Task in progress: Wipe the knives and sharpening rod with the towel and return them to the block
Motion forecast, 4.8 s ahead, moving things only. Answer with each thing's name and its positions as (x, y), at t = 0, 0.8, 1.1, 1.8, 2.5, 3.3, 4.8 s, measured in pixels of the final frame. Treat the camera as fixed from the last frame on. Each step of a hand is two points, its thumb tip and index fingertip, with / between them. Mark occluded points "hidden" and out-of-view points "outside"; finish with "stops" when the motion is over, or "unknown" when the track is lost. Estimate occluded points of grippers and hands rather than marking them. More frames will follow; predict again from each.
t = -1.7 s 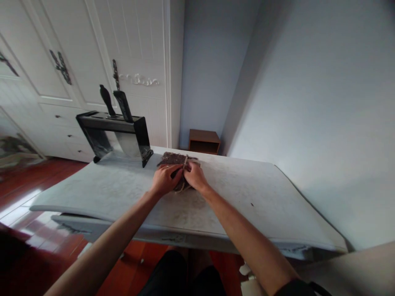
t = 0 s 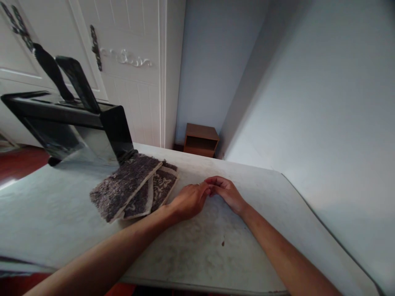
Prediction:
brown patterned towel: (136, 189) (136, 189) (136, 189) (136, 189) (136, 189) (144, 187) (201, 189)
left hand: (207, 191)/(209, 194) (210, 196)/(210, 197) (208, 199)/(208, 200) (208, 203)/(207, 203) (211, 213)/(210, 212) (148, 219)/(148, 174) (200, 199)/(196, 189)
right hand: (207, 187)/(205, 184) (207, 189)/(204, 185) (206, 190)/(204, 187) (205, 193)/(201, 189) (206, 193)/(202, 188) (205, 195)/(201, 189) (216, 180)/(214, 176)

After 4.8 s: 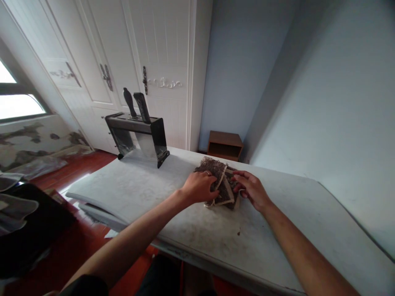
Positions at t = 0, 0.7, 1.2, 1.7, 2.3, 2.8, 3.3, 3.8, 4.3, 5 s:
black-handled cleaver: (146, 135) (146, 135) (146, 135) (146, 135) (146, 135) (146, 135) (144, 132) (142, 130) (135, 100) (157, 67)
left hand: (218, 191)/(216, 183) (208, 171)/(210, 170) (230, 200)/(228, 199) (207, 172)/(210, 175) (154, 130)/(158, 122) (144, 112)/(131, 98) unknown
right hand: (233, 176)/(232, 174) (232, 171)/(226, 169) (222, 180)/(220, 171) (236, 171)/(229, 169) (235, 174)/(232, 170) stops

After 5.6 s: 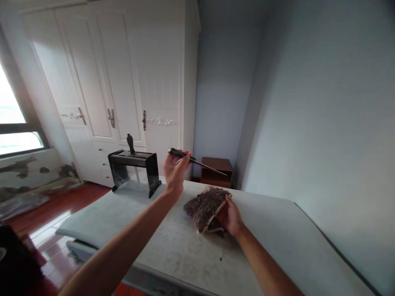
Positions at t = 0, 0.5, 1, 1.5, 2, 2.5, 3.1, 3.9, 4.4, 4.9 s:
brown patterned towel: (207, 210) (210, 212) (208, 216) (209, 216) (212, 206) (215, 215) (219, 218) (217, 217) (218, 214) (222, 215)
black-handled cleaver: (199, 163) (209, 193) (216, 195) (217, 195) (203, 182) (212, 189) (218, 193) (215, 193) (219, 193) (220, 194)
left hand: (190, 155)/(182, 153) (202, 197)/(196, 194) (201, 213)/(198, 205) (200, 212)/(197, 211) (199, 205)/(193, 201) (199, 212)/(199, 206) (200, 217)/(201, 211) (201, 214)/(200, 209) (201, 216)/(201, 211) (202, 219)/(202, 214)
right hand: (222, 195)/(216, 194) (232, 191)/(214, 193) (225, 193)/(216, 190) (218, 199)/(216, 193) (217, 199)/(218, 196) (215, 206)/(217, 206) (210, 212)/(211, 217) (215, 200)/(219, 191) (205, 210)/(199, 196) (212, 206)/(209, 188)

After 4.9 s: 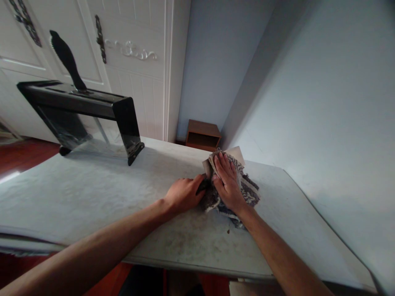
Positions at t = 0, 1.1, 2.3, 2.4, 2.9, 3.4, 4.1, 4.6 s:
brown patterned towel: (231, 187) (240, 185) (239, 186) (237, 186) (221, 199) (221, 205) (221, 205) (221, 208)
black-handled cleaver: (222, 163) (216, 170) (212, 161) (212, 161) (209, 157) (206, 152) (210, 149) (225, 158)
left hand: (203, 190)/(201, 184) (198, 190)/(198, 185) (200, 182)/(196, 180) (201, 182)/(197, 179) (200, 181)/(197, 175) (198, 180)/(196, 174) (197, 179)/(195, 170) (203, 187)/(202, 178)
right hand: (216, 176)/(215, 157) (245, 167)/(243, 161) (243, 170)/(241, 161) (242, 170)/(240, 161) (216, 177)/(213, 171) (213, 187)/(206, 189) (222, 178)/(218, 172) (214, 179)/(216, 178)

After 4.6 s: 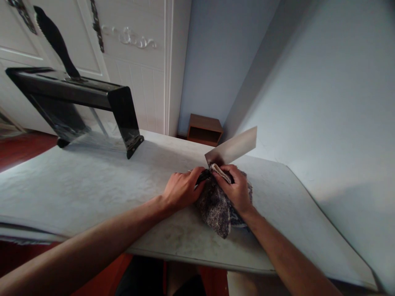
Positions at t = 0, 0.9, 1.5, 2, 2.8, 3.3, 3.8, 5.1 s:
black-handled cleaver: (226, 152) (223, 155) (223, 156) (220, 152) (224, 157) (223, 155) (219, 148) (230, 161)
right hand: (214, 173)/(217, 172) (214, 171)/(218, 173) (211, 174)/(214, 176) (213, 174)/(216, 177) (212, 172)/(217, 178) (212, 173)/(219, 181) (212, 174)/(214, 181) (220, 168)/(220, 168)

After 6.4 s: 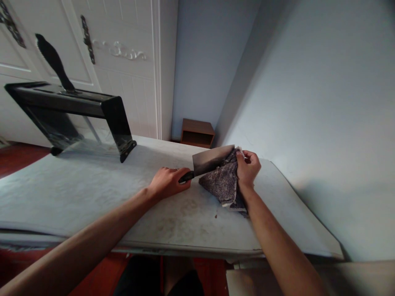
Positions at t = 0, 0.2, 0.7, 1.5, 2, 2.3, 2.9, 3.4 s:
brown patterned towel: (226, 181) (226, 181) (226, 181) (218, 191) (219, 189) (218, 189) (222, 181) (221, 190)
black-handled cleaver: (209, 162) (208, 162) (204, 155) (211, 156) (216, 158) (216, 157) (208, 163) (215, 161)
right hand: (239, 151)/(240, 153) (239, 153)/(241, 154) (241, 157)/(242, 156) (204, 165)/(205, 164) (202, 164)/(204, 168) (207, 162)/(209, 167) (238, 149)/(241, 152) (208, 162)/(203, 156)

